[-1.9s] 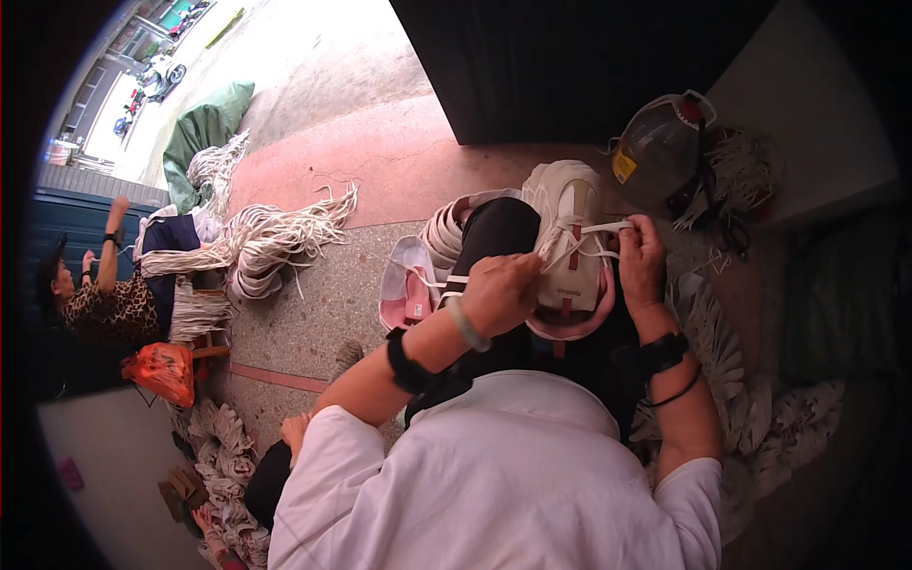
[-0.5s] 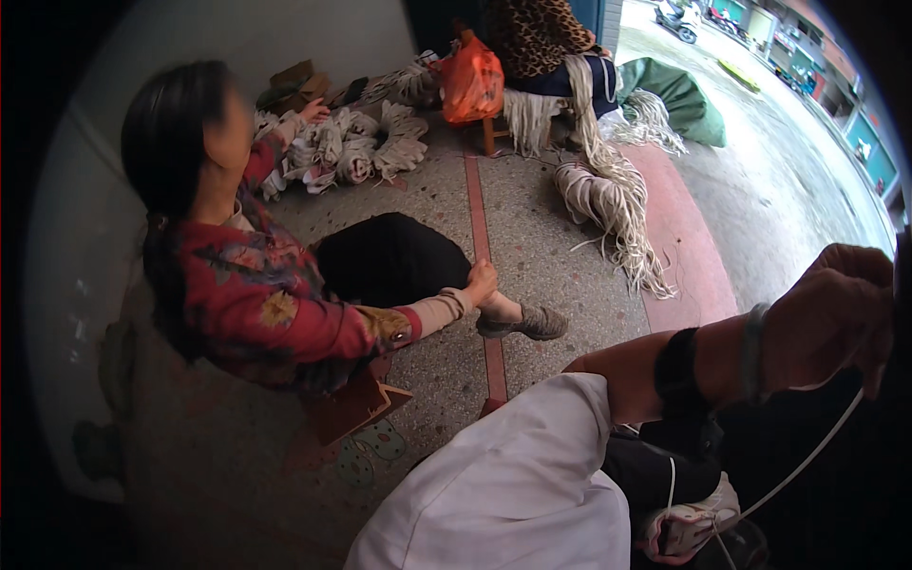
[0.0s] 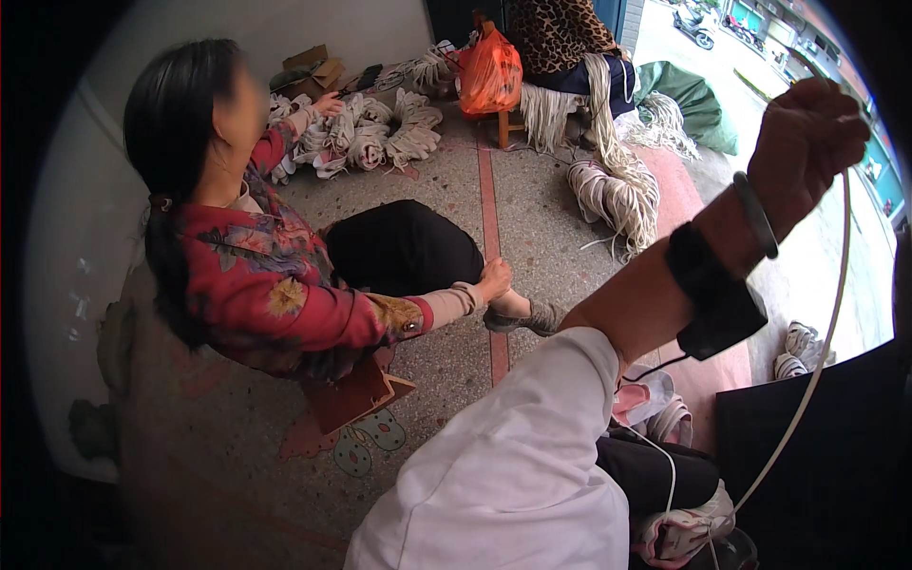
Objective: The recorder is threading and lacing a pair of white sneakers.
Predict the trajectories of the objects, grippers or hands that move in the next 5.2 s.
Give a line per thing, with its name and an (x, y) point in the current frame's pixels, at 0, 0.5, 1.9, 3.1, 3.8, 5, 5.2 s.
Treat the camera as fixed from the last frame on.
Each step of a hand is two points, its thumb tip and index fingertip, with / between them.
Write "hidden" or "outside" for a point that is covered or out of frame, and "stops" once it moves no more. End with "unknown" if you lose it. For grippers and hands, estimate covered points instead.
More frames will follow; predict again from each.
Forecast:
white flat shoelace: (727, 517) (701, 534) (703, 530) (657, 532) (707, 552) (696, 544) (688, 550)
left hand: (833, 110)/(823, 92) (788, 472)/(773, 467) (692, 542)/(693, 546) outside outside outside (759, 458)/(749, 461)
right hand: (861, 145)/(849, 116) outside (710, 553)/(711, 542) outside (708, 512)/(710, 523) outside outside

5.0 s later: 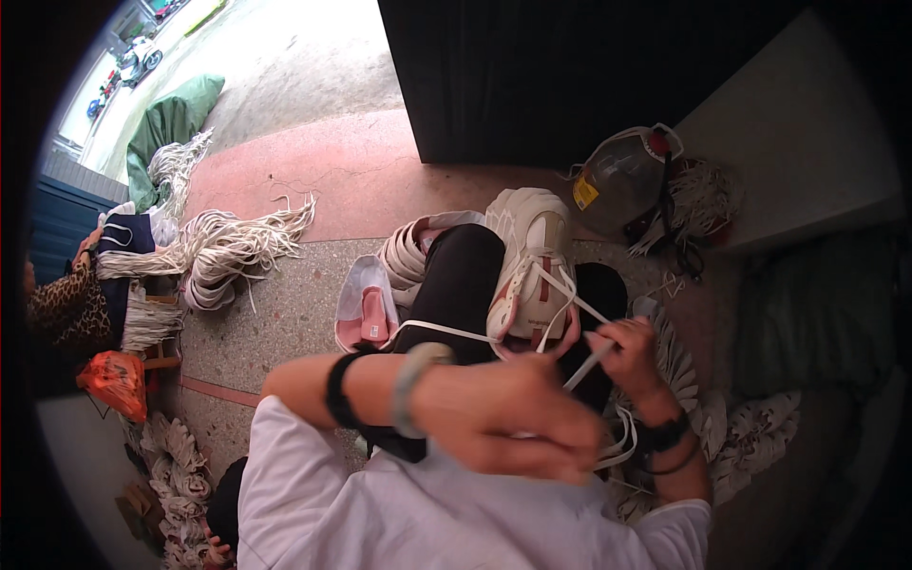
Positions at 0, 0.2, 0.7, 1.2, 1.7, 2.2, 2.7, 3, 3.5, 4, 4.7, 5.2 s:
white flat shoelace: (559, 292) (573, 292) (554, 275) (548, 272) (538, 270) (548, 250) (537, 249) (542, 261) (538, 276) (538, 267) (554, 266) (550, 266)
left hand: (575, 473)/(566, 463) (357, 280)/(364, 293) (523, 307)/(522, 291) (525, 278)/(524, 284) (384, 276)/(386, 279) (310, 263)/(304, 264) (163, 282)/(160, 278) (101, 243)/(100, 243) (456, 298)/(441, 331) (502, 214)/(505, 235) (532, 292)/(543, 284) (542, 284)/(552, 274)
right hand: (596, 337)/(603, 338) (679, 365)/(683, 369) (615, 308)/(618, 292) (584, 294)/(582, 280) (600, 296)/(598, 297) (584, 194)/(575, 185) (636, 151)/(628, 140) (720, 249)/(714, 238) (602, 330)/(597, 332) (586, 247)/(583, 244) (586, 272)/(587, 271) (581, 265)/(582, 265)

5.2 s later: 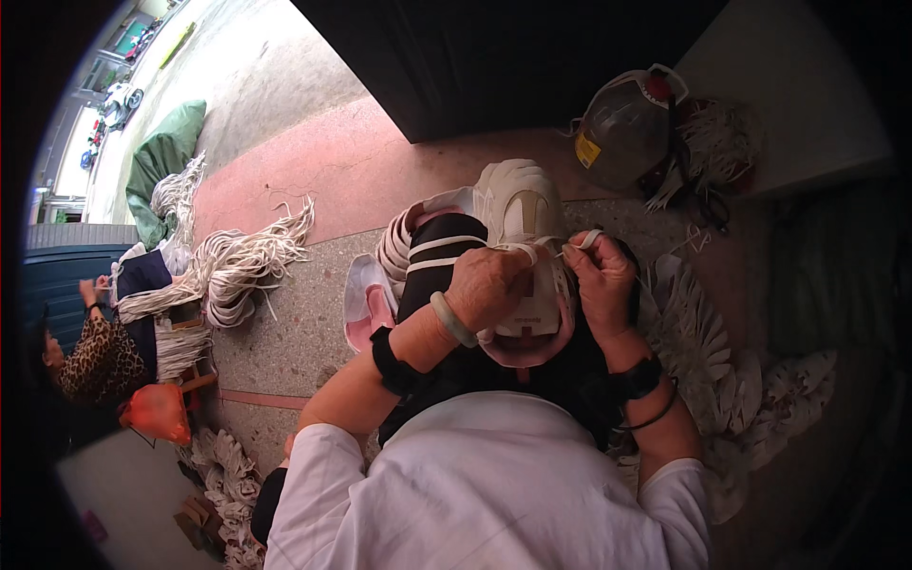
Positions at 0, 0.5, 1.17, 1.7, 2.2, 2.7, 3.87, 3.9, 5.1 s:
white flat shoelace: (539, 248) (530, 250) (527, 239) (531, 242) (521, 239) (539, 246) (538, 250) (535, 249) (527, 247)
left hand: (527, 274)/(537, 261) (474, 260)/(479, 255) (504, 243)/(501, 226) (527, 288)/(500, 248) (500, 278)/(510, 253) (504, 280)/(507, 246) (477, 239)/(490, 219) (482, 244)/(498, 229) (477, 234)/(482, 223)
right hand: (570, 247)/(572, 246) (563, 252)/(576, 254) (534, 275)/(528, 249) (541, 274)/(537, 253) (520, 260)/(521, 260) (654, 323)/(657, 333) (634, 367)/(637, 353) (643, 384)/(646, 369) (573, 321)/(581, 297)

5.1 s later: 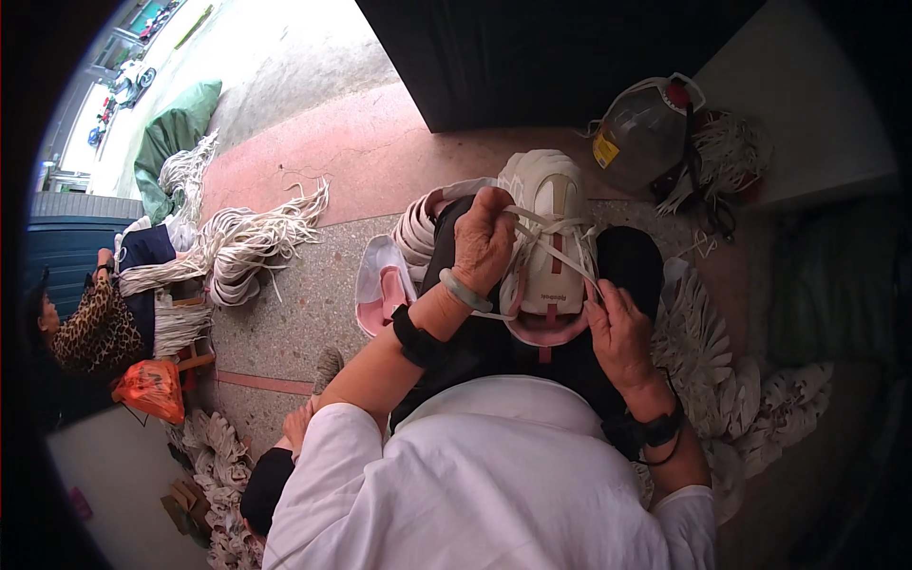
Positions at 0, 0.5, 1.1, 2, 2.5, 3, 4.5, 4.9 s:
white flat shoelace: (551, 232) (578, 240) (581, 241) (587, 247) (594, 248) (542, 244) (572, 232) (567, 241)
left hand: (504, 215)/(510, 204) (549, 248)/(560, 230) (564, 256)/(569, 240) (573, 250)/(570, 234) (584, 252)/(576, 227) (253, 341)/(247, 337) (546, 259)/(558, 238) (541, 259)/(545, 245)
right hand: (595, 304)/(604, 281) (637, 338)/(648, 311) (590, 263)/(592, 236) (595, 258)/(576, 236) (590, 256)/(584, 226) (582, 276)/(607, 239) (603, 223)/(602, 206) (605, 246)/(605, 248)

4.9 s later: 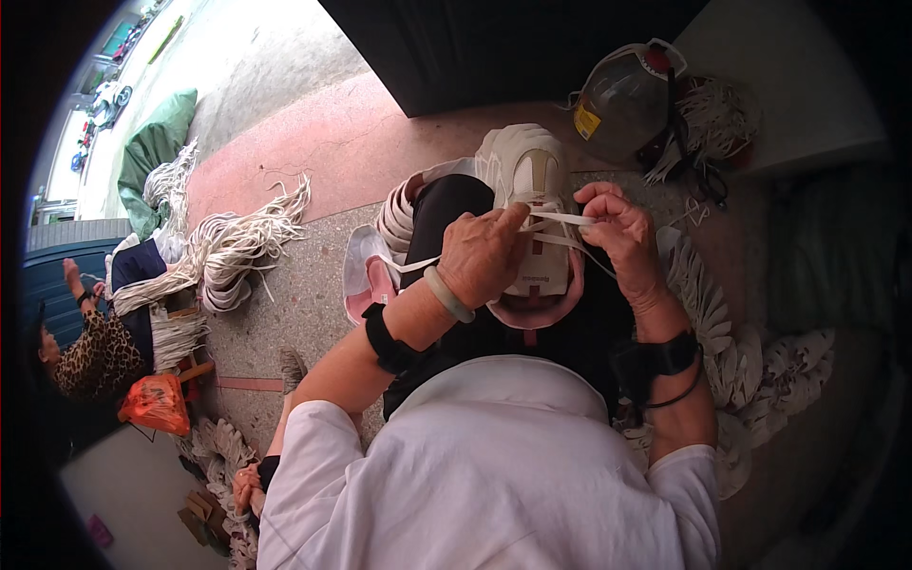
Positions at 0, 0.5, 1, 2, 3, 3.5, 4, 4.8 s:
white flat shoelace: (549, 217) (537, 226) (541, 227) (534, 214) (532, 205) (533, 220) (533, 217) (518, 219)
left hand: (523, 237)/(526, 222) (481, 282)/(479, 289) (481, 270)/(480, 278) (406, 243)/(413, 238) (401, 175)/(416, 158) (372, 275)/(377, 264) (243, 268)/(241, 271) (268, 298)/(262, 293)
right hand: (589, 219)/(589, 222) (562, 219)/(581, 232) (568, 216)/(584, 232) (575, 247)/(583, 230) (573, 238)/(574, 228) (602, 246)/(601, 243) (760, 277)/(757, 274) (747, 295)/(742, 297)

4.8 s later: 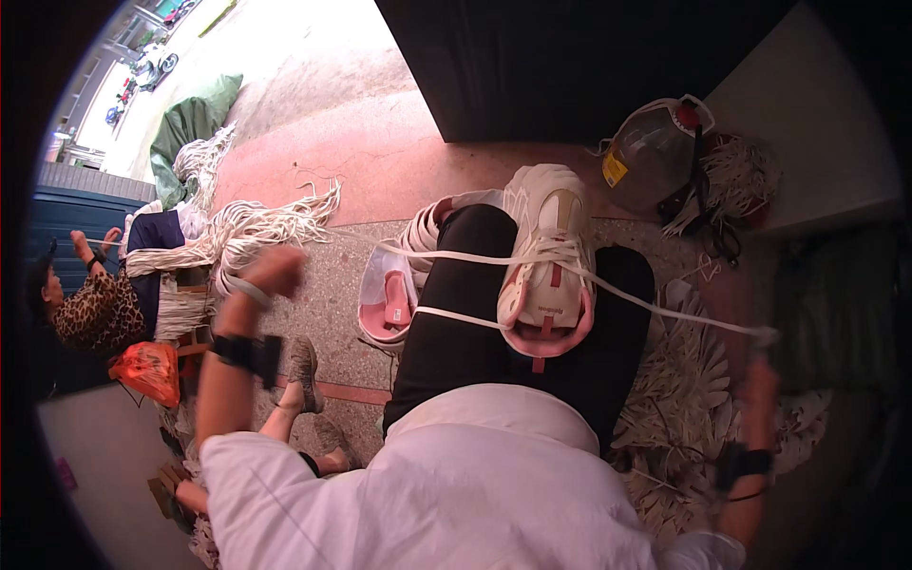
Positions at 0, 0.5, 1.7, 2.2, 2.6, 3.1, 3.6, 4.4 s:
white flat shoelace: (551, 256) (564, 251) (563, 253) (570, 254) (585, 251) (579, 240) (571, 232) (590, 245)
left hand: (300, 282)/(295, 276) (528, 236)/(530, 249) (520, 245)/(524, 244) (529, 244)/(529, 244) (549, 251)/(544, 250) (545, 283)/(534, 237) (540, 270)/(536, 255) (536, 274)/(541, 253)
right hand: (757, 363)/(752, 364) (608, 270)/(606, 269) (608, 259)/(610, 260) (602, 265)/(604, 263) (630, 248)/(637, 257) (574, 307)/(549, 293) (576, 269)/(567, 259) (730, 391)/(730, 392)

